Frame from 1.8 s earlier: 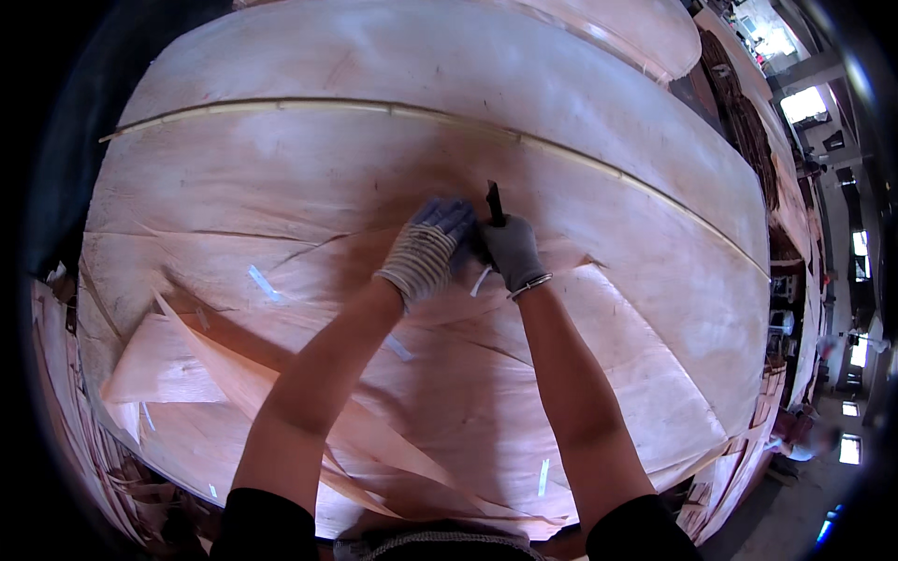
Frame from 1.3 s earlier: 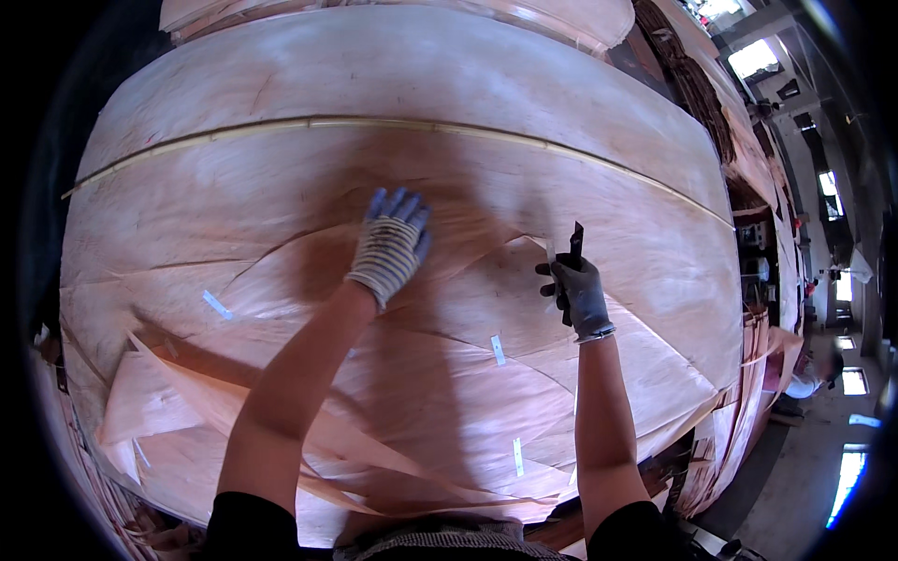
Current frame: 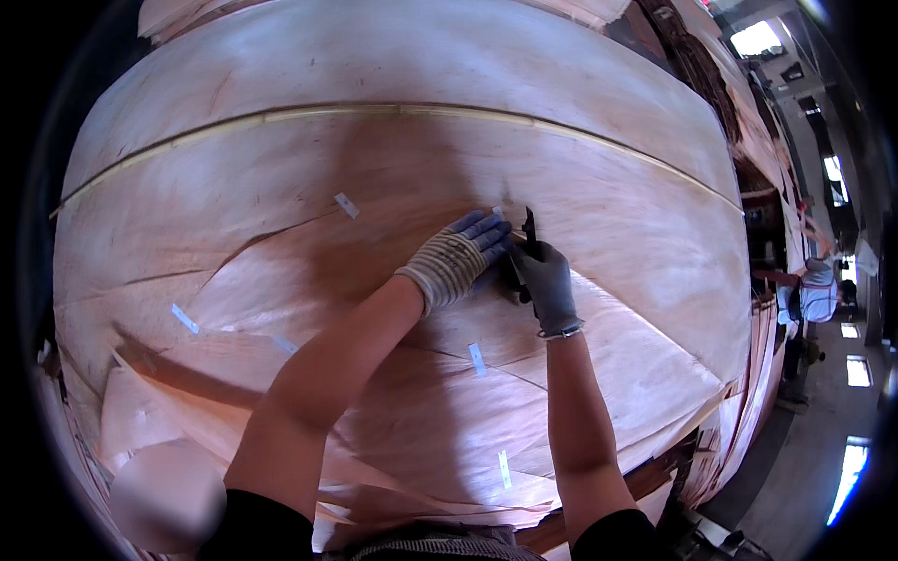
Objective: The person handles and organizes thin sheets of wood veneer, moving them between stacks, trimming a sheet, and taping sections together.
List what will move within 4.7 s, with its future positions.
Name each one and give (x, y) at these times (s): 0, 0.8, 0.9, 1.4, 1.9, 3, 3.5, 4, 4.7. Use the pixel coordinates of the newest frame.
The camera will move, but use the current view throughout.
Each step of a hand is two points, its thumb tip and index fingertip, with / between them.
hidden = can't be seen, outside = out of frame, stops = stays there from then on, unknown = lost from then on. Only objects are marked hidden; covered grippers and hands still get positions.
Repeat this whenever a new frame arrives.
black utility knife: (530, 234) (375, 303) (363, 304) (423, 272) (315, 191) (425, 517) (294, 560) (192, 525) (113, 425)
bunch of long veneer offcuts: (224, 428) (224, 428) (224, 428) (224, 428) (224, 428) outside outside outside hidden
small white tape strip: hidden (352, 320) (343, 324) (329, 334) (317, 344) hidden hidden hidden hidden
small white tape strip: (498, 215) (505, 232) (505, 232) (505, 232) (505, 232) hidden hidden hidden hidden
left hand: (489, 268)/(510, 242) (323, 341)/(308, 300) (326, 343)/(315, 303) (339, 346)/(340, 315) (289, 244)/(286, 214) unknown
right hand: (518, 245)/(515, 254) (358, 325)/(366, 332) (347, 324)/(356, 331) (409, 286)/(418, 288) (301, 213)/(312, 219) (428, 523)/(431, 513) outside/(296, 558) (193, 528)/(193, 524) (114, 431)/(122, 433)

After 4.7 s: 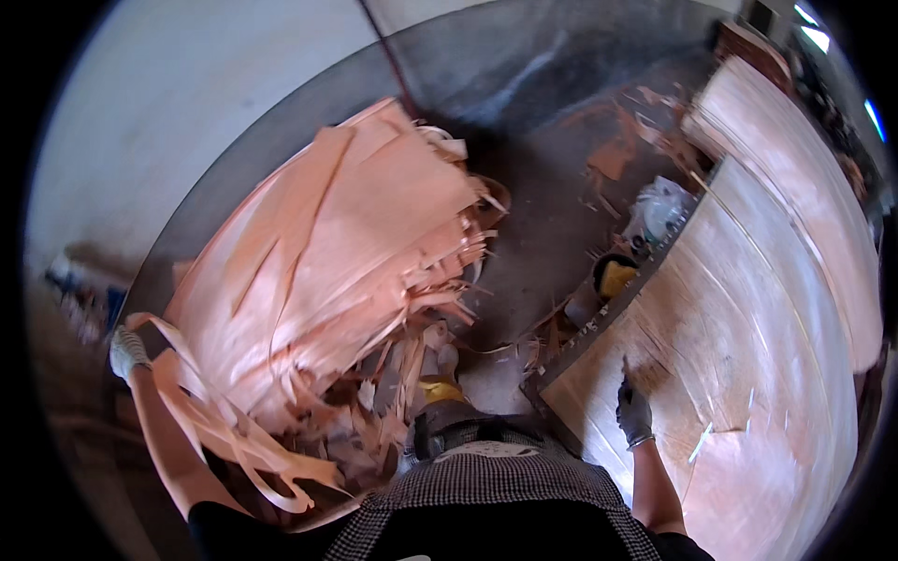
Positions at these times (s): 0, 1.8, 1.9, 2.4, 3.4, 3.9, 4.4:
long bamboo pole: (783, 295) (796, 296) (797, 293) (718, 205) (659, 205) (718, 181) (642, 325)
black utility knife: (626, 384) (668, 265) (676, 258) hidden hidden (698, 172) (612, 311)
large taped veneer sheet: (758, 393) (758, 393) (758, 393) (758, 393) (802, 213) (798, 282) (760, 387)
left hand: (116, 333)/(116, 334) (649, 202)/(641, 213) (656, 203)/(657, 212) (750, 174)/(762, 173) (763, 146)/(765, 157) (733, 189)/(725, 191) (709, 274)/(697, 275)
right hand: (618, 387)/(619, 396) (668, 248)/(670, 265) (679, 240)/(679, 254) (609, 186)/(607, 197) (604, 155)/(597, 156) (704, 168)/(696, 167) (632, 314)/(629, 307)

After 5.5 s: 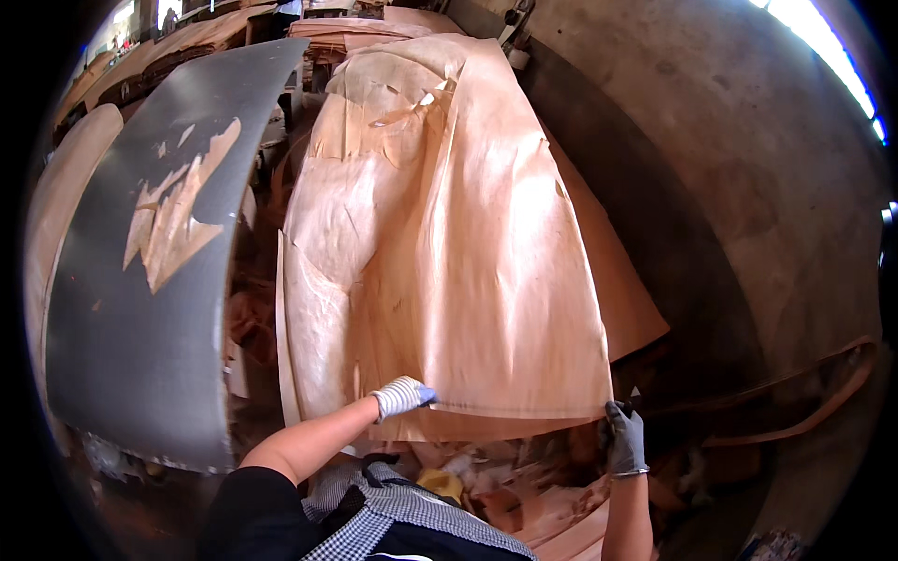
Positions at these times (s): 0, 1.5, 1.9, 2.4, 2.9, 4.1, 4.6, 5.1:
black utility knife: (627, 408) (670, 334) (656, 340) (661, 354) (658, 340) (635, 356) (635, 359) hidden
large taped veneer sheet: (449, 238) (541, 242) (526, 246) (535, 251) (533, 257) (517, 330) (525, 334) (511, 230)
left hand: (433, 395)/(427, 403) (503, 389)/(493, 391) (482, 408)/(480, 399) (476, 414)/(471, 406) (476, 405)/(477, 398) (462, 418)/(459, 420) (456, 421)/(454, 420) (501, 414)/(508, 422)
right hand: (608, 404)/(607, 408) (663, 332)/(664, 334) (651, 339)/(652, 339) (652, 352)/(655, 350) (648, 335)/(650, 335) (629, 356)/(628, 355) (629, 359)/(631, 358) (632, 406)/(631, 402)

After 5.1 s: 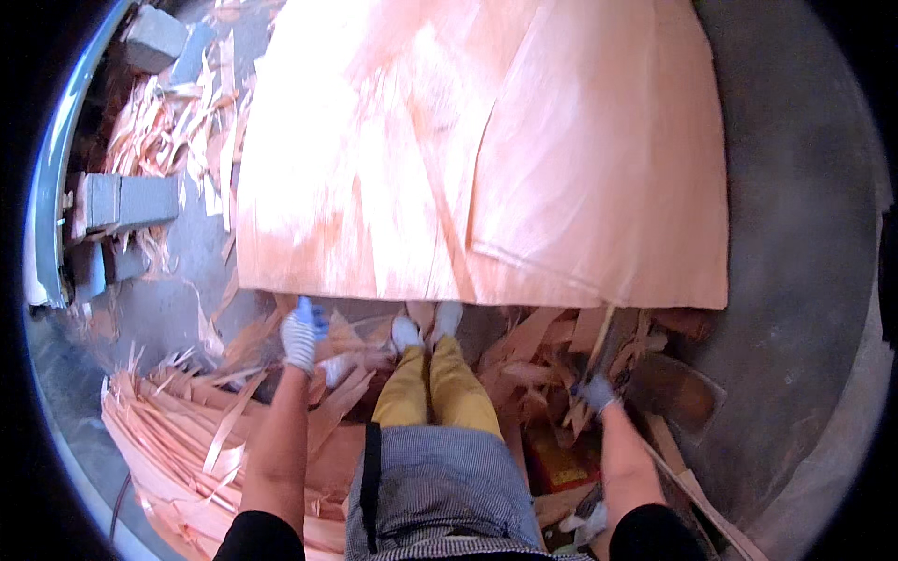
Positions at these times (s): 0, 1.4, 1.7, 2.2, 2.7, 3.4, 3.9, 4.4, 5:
long bamboo pole: (603, 334) (768, 147) (773, 112) outside outside (426, 2) outside outside (136, 28)
left hand: (304, 294)/(319, 309) (433, 377)/(427, 370) (440, 381)/(440, 372) (347, 438)/(347, 428) (337, 438)/(335, 433) (253, 394)/(256, 382) (149, 344)/(153, 342) (137, 287)/(151, 275) (97, 133)/(111, 122)
right hand: (578, 381)/(584, 372) (677, 400)/(680, 401) (698, 384)/(696, 382) (574, 297)/(571, 302) (558, 379)/(567, 373) (486, 342)/(501, 337) (360, 319)/(373, 329) (232, 317)/(247, 331) (83, 198)/(97, 197)

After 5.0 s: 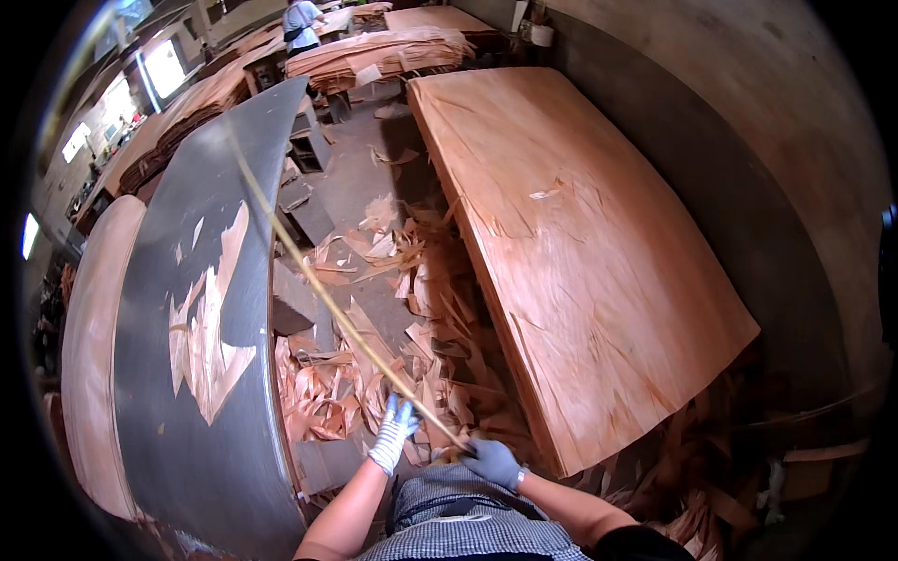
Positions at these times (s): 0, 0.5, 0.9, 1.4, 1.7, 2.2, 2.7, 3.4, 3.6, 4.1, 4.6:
long bamboo pole: (317, 288) (182, 276) (200, 205) stops
black utility knife: hidden hidden (571, 271) (529, 239) (544, 232) (568, 221) (588, 211) (560, 189) (558, 201) hidden hidden
wide torn veneer scrap: (512, 224) (512, 224) (512, 224) (512, 224) (513, 222) (423, 228) (332, 203) hidden hidden hidden hidden
narrow veneer scraps with tape: (551, 189) (551, 189) (551, 189) (551, 189) (551, 189) (551, 189) (551, 189) (553, 201) (545, 209) (476, 332) hidden
left hand: (405, 404)/(397, 394) (229, 384)/(230, 388) (292, 332)/(282, 325) (428, 221)/(428, 223) (502, 198)/(494, 212) (397, 200)/(397, 202) (333, 230)/(328, 232) (367, 248)/(364, 253) (381, 249)/(376, 255) (450, 212)/(451, 218) (436, 224)/(436, 229)
right hand: (458, 458)/(471, 454) (465, 354)/(463, 348) (568, 270)/(566, 273) (527, 238)/(527, 241) (508, 213)/(507, 209) (578, 209)/(577, 206) (589, 212)/(590, 213) (558, 190)/(562, 194) (554, 199)/(557, 202) (474, 323)/(473, 335) (335, 364)/(327, 374)

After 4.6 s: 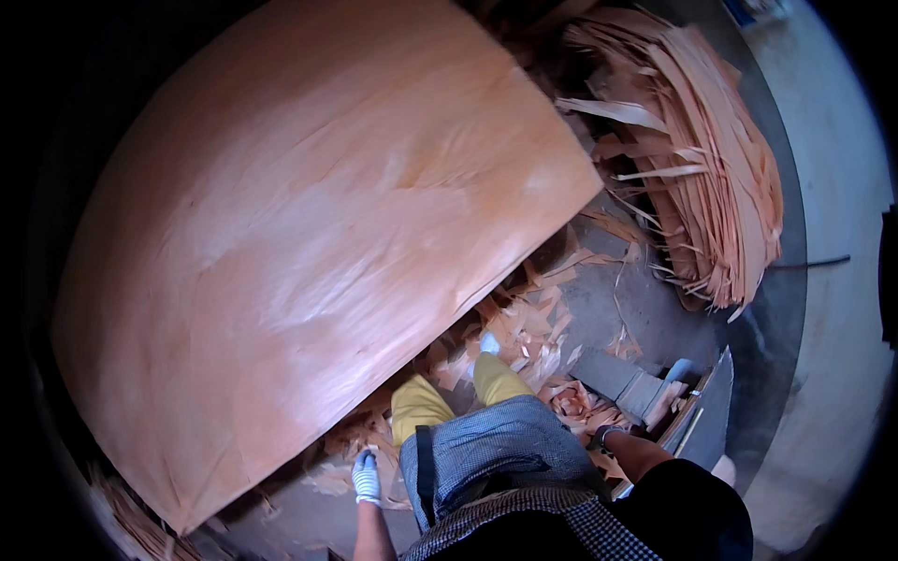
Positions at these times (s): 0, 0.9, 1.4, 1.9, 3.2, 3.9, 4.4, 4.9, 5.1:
long bamboo pole: outside outside (626, 525) (608, 545) (744, 476) (740, 491) (726, 509) stops
black utility knife: hidden hidden hidden hidden (732, 449) (710, 454) (712, 452) (713, 450) (730, 464)
large plain veneer sheet: (641, 549) (641, 549) (641, 549) (641, 549) (641, 549) (641, 549) (675, 521) (691, 519) (715, 510)
left hand: (369, 456)/(370, 450) (502, 252)/(495, 260) (670, 187)/(663, 182) (717, 307)/(712, 309) (747, 425)/(743, 427) (746, 451)/(744, 452) (736, 470)/(733, 471) (726, 480)/(723, 484) (731, 478)/(726, 482)
right hand: (584, 443)/(591, 441) (686, 432)/(681, 430) (643, 441)/(629, 446) (623, 446)/(615, 449) (736, 447)/(733, 444) (710, 460)/(709, 457) (696, 442)/(693, 440) (713, 450)/(711, 450) (729, 466)/(729, 467)

